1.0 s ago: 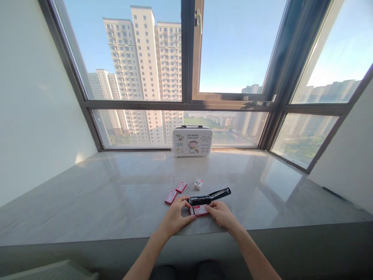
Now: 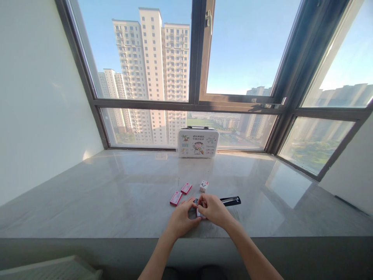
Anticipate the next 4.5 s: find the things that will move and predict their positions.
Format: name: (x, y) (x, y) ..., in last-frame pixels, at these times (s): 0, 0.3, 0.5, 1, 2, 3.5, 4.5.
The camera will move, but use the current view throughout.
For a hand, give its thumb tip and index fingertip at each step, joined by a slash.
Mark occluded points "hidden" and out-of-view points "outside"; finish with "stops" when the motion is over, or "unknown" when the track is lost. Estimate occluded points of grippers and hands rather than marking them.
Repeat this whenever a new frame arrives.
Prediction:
black stapler: (224, 202) (224, 202) (224, 202) (224, 202) (212, 203) (215, 195) (170, 198)
pink staple box: (200, 212) (201, 213) (210, 213) (209, 213) (210, 217) hidden hidden
pink staple box: (186, 187) (186, 187) (186, 187) (186, 187) (186, 187) (197, 190) (160, 192)
small white patterned box: (203, 186) (203, 186) (203, 186) (203, 186) (203, 186) (204, 191) (166, 193)
left hand: (200, 220)/(199, 209) (198, 218)/(197, 209) (197, 210)/(194, 216) (204, 209)/(204, 210) (213, 225)/(211, 215) (202, 201)/(203, 192) (164, 202)/(166, 193)
right hand: (201, 207)/(200, 207) (206, 214)/(205, 212) (220, 211)/(225, 220) (228, 214)/(234, 220) (204, 202)/(208, 199) (212, 199)/(208, 201) (173, 197)/(172, 206)

